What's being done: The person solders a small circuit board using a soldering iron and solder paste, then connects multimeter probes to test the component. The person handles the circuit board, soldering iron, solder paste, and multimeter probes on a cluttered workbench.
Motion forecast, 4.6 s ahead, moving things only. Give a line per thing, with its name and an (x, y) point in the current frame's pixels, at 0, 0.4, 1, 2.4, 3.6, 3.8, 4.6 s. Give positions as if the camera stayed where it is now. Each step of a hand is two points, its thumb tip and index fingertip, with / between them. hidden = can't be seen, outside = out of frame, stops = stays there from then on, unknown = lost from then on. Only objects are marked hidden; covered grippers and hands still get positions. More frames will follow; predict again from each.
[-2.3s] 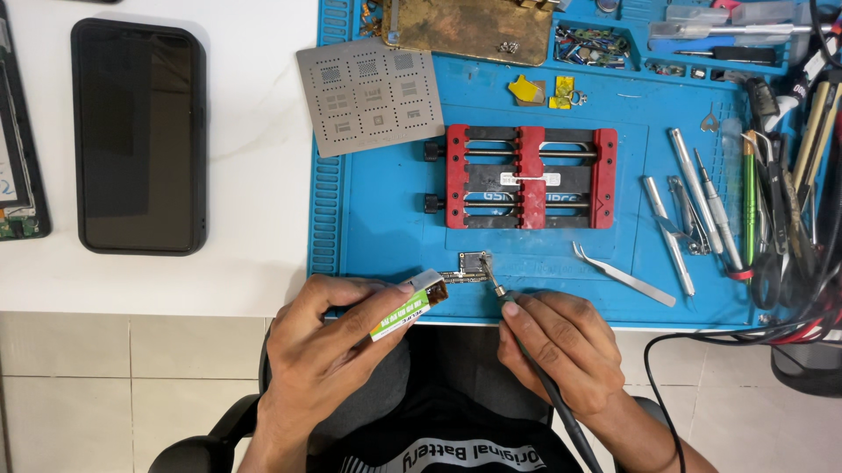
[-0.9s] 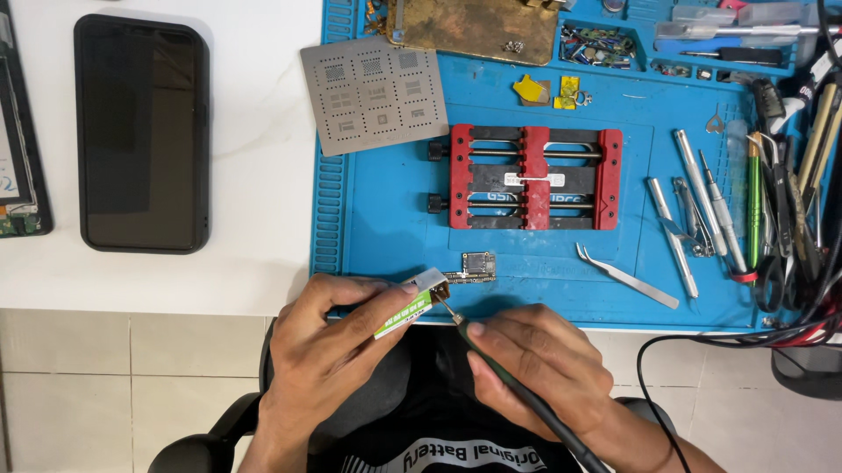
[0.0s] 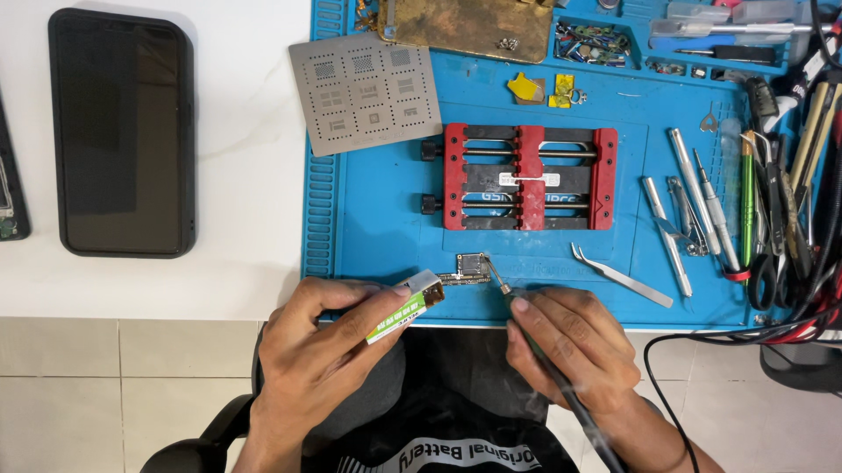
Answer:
soldering iron: (555, 374) (556, 374) (559, 375) (540, 382) (551, 378) stops
right hand: (508, 323)/(515, 306) (509, 323)/(515, 305) (511, 324)/(519, 307) (493, 354)/(499, 334) (511, 336)/(514, 317) stops

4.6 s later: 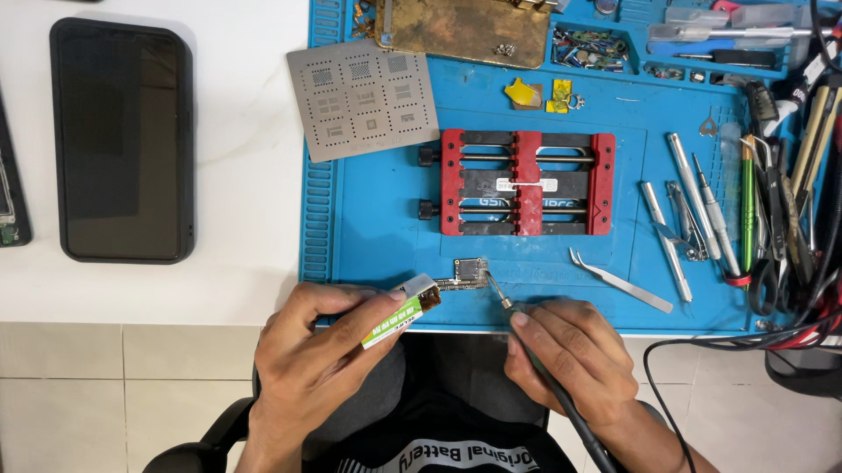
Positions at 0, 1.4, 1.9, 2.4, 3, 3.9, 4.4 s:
small circuit board: (467, 273) (467, 289) (467, 289) (501, 299) (511, 293) (503, 282) (503, 282)
green and white solder flux box: (397, 314) (238, 244) stops
bundle of red probe leads: hidden hidden hidden hidden (664, 309) (651, 301) (771, 423)
left hand: (399, 314)/(392, 296) (417, 306)/(397, 266) (443, 303)/(437, 265) (493, 315)/(493, 292) (517, 320)/(508, 298) (516, 313)/(507, 280) (585, 398)/(586, 397)

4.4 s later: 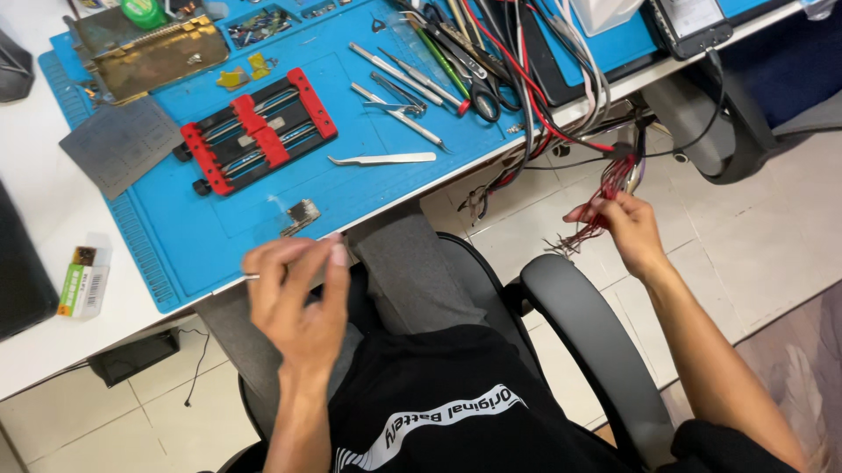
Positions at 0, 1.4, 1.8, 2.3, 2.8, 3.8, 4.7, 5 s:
bundle of red probe leads: (603, 204) (451, 280) (447, 282) (529, 267) (355, 221) (266, 201) (255, 201) (256, 202)
left hand: (337, 245)/(334, 243) (489, 259)/(488, 275) (489, 253)/(484, 278) (517, 269)/(503, 263) (269, 240)/(258, 228) (276, 214)/(255, 215) (272, 214)/(254, 220) (269, 213)/(251, 220)
right hand: (595, 202)/(591, 215) (477, 393)/(481, 377) (426, 336)/(416, 340) (676, 237)/(661, 201) (402, 236)/(396, 225) (330, 232)/(315, 215) (319, 227)/(307, 213) (320, 229)/(309, 215)

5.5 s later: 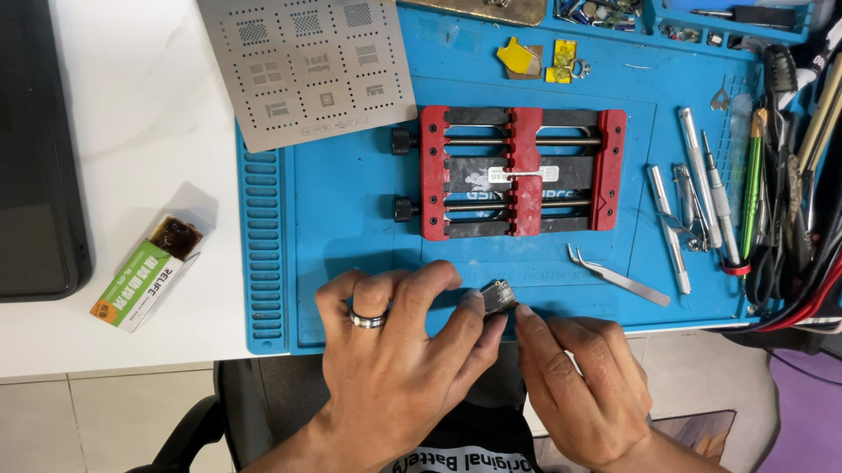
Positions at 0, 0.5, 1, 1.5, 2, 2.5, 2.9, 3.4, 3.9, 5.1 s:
small circuit board: (496, 297) (495, 297) (495, 297) (498, 290) (504, 313) (512, 319) (512, 319) (512, 304) (513, 305) (496, 308)
bundle of red probe leads: (516, 307) (514, 306) (513, 305) (560, 327) (601, 347) (638, 385) (621, 381) (526, 310) (521, 309) (652, 382)
left hand: (505, 308)/(470, 306) (504, 305)/(469, 306) (502, 307)/(471, 306) (508, 300)/(476, 294) (518, 338)/(488, 305) (555, 460)/(529, 450) (550, 435)/(534, 434) (512, 324)/(498, 284) (511, 314)/(498, 297) (425, 250)/(403, 207)
right hand: (521, 331)/(525, 312) (522, 325)/(519, 310) (527, 331)/(520, 309) (582, 399)/(574, 384) (499, 350)/(471, 336) (522, 430)/(552, 447) (530, 420)/(539, 409) (535, 338)/(540, 319) (525, 336)/(532, 315) (516, 340)/(518, 310)

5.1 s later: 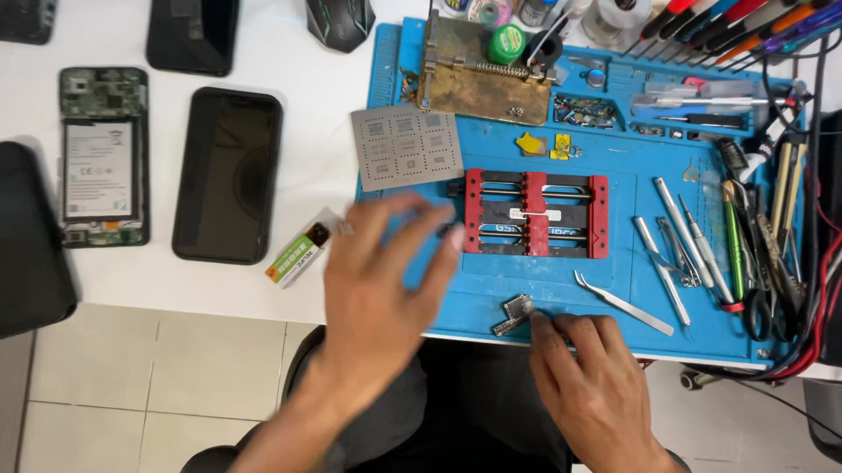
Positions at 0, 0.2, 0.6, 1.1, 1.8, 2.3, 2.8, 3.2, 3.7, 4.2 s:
small circuit board: (514, 313) (517, 318) (518, 316) (519, 317) (519, 317) (519, 317) (525, 319) (523, 319) (530, 317) (535, 314)
bundle of red probe leads: (636, 373) (655, 381) (656, 381) (656, 383) (654, 382) (654, 380) (655, 380) (670, 375) (556, 354) (543, 361)
black computer mouse: (339, 16) outside outside outside outside outside (379, 53) hidden hidden hidden
left hand: (459, 232)/(449, 209) (404, 54)/outside (375, 17)/outside (380, 16)/outside (381, 17)/outside (382, 17)/outside (461, 162)/(454, 127) (514, 343)/(510, 322) (519, 328)/(518, 303) (516, 318)/(526, 298)
right hand: (532, 345)/(533, 318) (531, 347)/(536, 322) (533, 345)/(536, 320) (533, 347)/(536, 320) (533, 346)/(535, 319) (534, 347)/(535, 319) (544, 349)/(542, 325) (576, 345)/(543, 316) (585, 340)/(557, 318) (543, 376)/(567, 355)

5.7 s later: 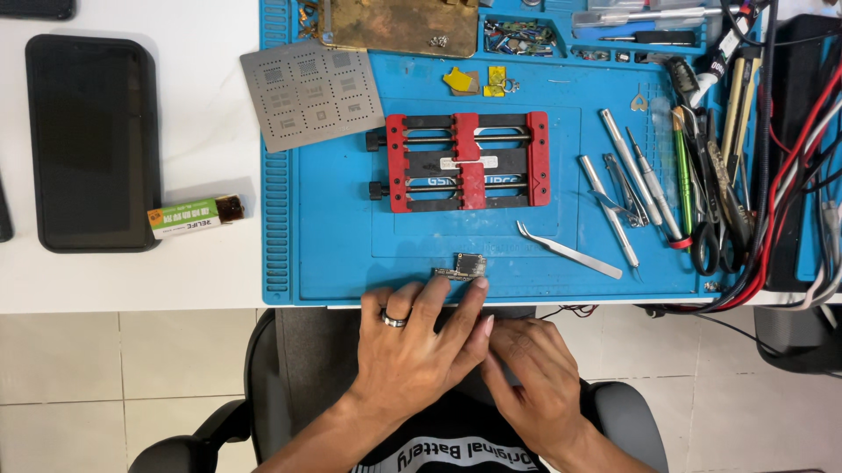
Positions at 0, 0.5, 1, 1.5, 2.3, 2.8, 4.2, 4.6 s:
curved silver tweezers: (571, 254) (568, 250) (576, 260) (498, 273) (496, 272) (495, 271) (498, 290) (497, 290)
bundle of red probe leads: (559, 313) (539, 316) (507, 314) (507, 314) (507, 314) (507, 314) hidden hidden
left hand: (489, 318)/(483, 283) (489, 313)/(486, 285) (434, 289)/(434, 279) (431, 286)/(429, 285) (429, 278)/(430, 284) stops
right hand: (482, 345)/(482, 336) (550, 262)/(567, 231) (579, 265)/(571, 245) (512, 274)/(496, 265) (494, 278)/(483, 268) (492, 281)/(480, 268) (496, 292)/(481, 278) (495, 295)/(481, 279)

